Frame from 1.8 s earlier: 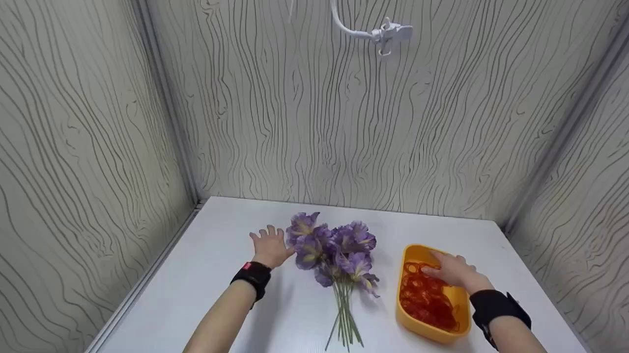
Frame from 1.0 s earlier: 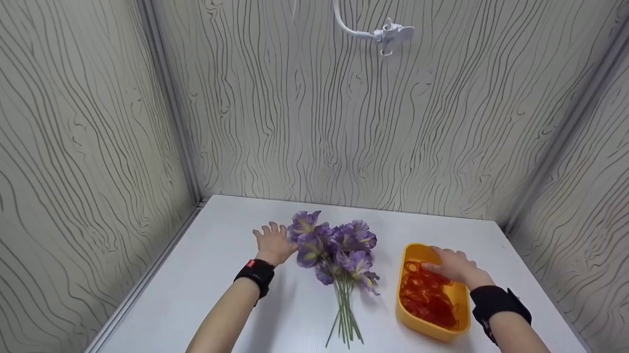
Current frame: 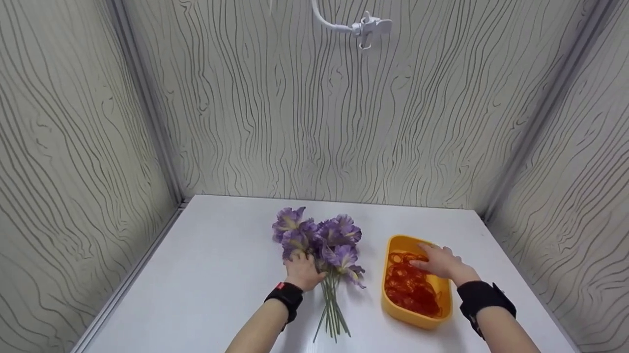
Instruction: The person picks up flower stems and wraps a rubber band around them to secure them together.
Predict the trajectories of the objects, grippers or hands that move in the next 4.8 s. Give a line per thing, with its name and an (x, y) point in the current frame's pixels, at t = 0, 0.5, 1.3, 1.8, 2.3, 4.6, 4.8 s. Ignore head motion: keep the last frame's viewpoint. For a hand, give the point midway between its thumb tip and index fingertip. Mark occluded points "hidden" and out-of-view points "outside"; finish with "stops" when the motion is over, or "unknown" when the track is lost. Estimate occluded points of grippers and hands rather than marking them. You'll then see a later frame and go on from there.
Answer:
bunch of purple iris flowers: (324, 255) (324, 255) (323, 254) (321, 252) (316, 236) (294, 226) (291, 234)
left hand: (326, 272) (333, 287) (338, 292) (330, 289) (331, 276) unknown

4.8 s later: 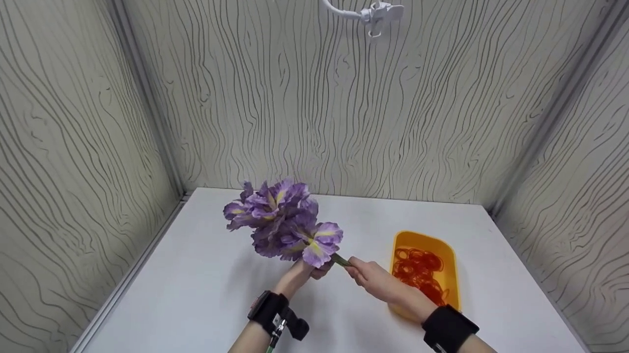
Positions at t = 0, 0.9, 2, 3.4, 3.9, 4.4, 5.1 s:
bunch of purple iris flowers: (295, 230) (290, 235) (278, 238) hidden hidden (274, 231) (276, 228)
red rubber band: hidden hidden hidden hidden (406, 258) (370, 258) (367, 259)
left hand: (337, 259) (333, 267) (318, 272) unknown
right hand: (354, 282) (350, 282) (410, 300) (416, 287) (413, 265) (372, 260) (373, 261)

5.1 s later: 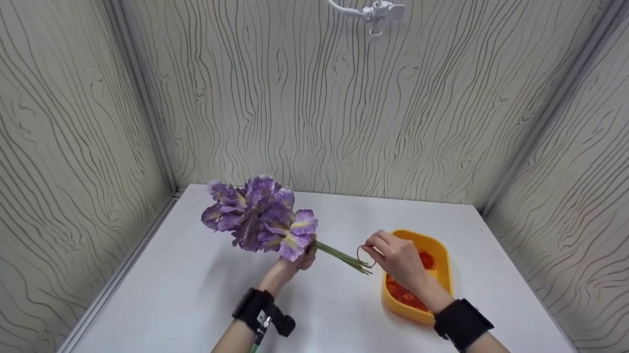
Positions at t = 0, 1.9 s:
bunch of purple iris flowers: (273, 225) (301, 236)
red rubber band: (366, 256) (343, 249)
left hand: (319, 253) (338, 263)
right hand: (371, 258) (350, 242)

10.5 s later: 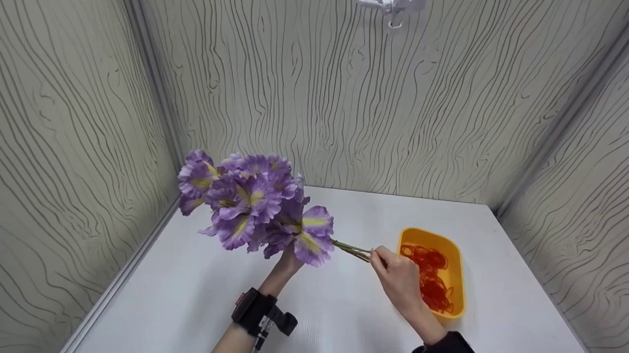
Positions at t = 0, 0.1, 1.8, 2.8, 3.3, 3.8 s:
bunch of purple iris flowers: hidden (277, 215) (313, 216) (317, 213) (318, 213) (313, 211)
red rubber band: (354, 250) (353, 251) hidden (341, 260) stops
right hand: (379, 265) (379, 264) (354, 269) (352, 278) (353, 267) (361, 266)

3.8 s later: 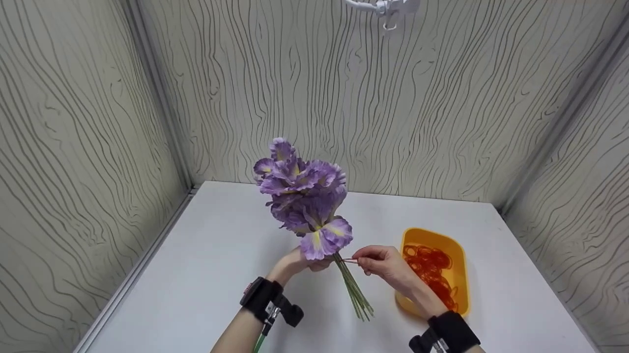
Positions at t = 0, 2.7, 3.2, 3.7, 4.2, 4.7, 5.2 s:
bunch of purple iris flowers: (313, 213) (303, 209) (303, 208) (303, 208) (306, 214) (303, 216) (294, 211)
red rubber band: (348, 260) (342, 250) (334, 260) (352, 246) (354, 250) (346, 254) (342, 260)
left hand: (331, 265) (340, 250) unknown
right hand: (363, 267) (339, 276) (342, 280) (372, 250) (375, 248) (341, 280) (354, 281)

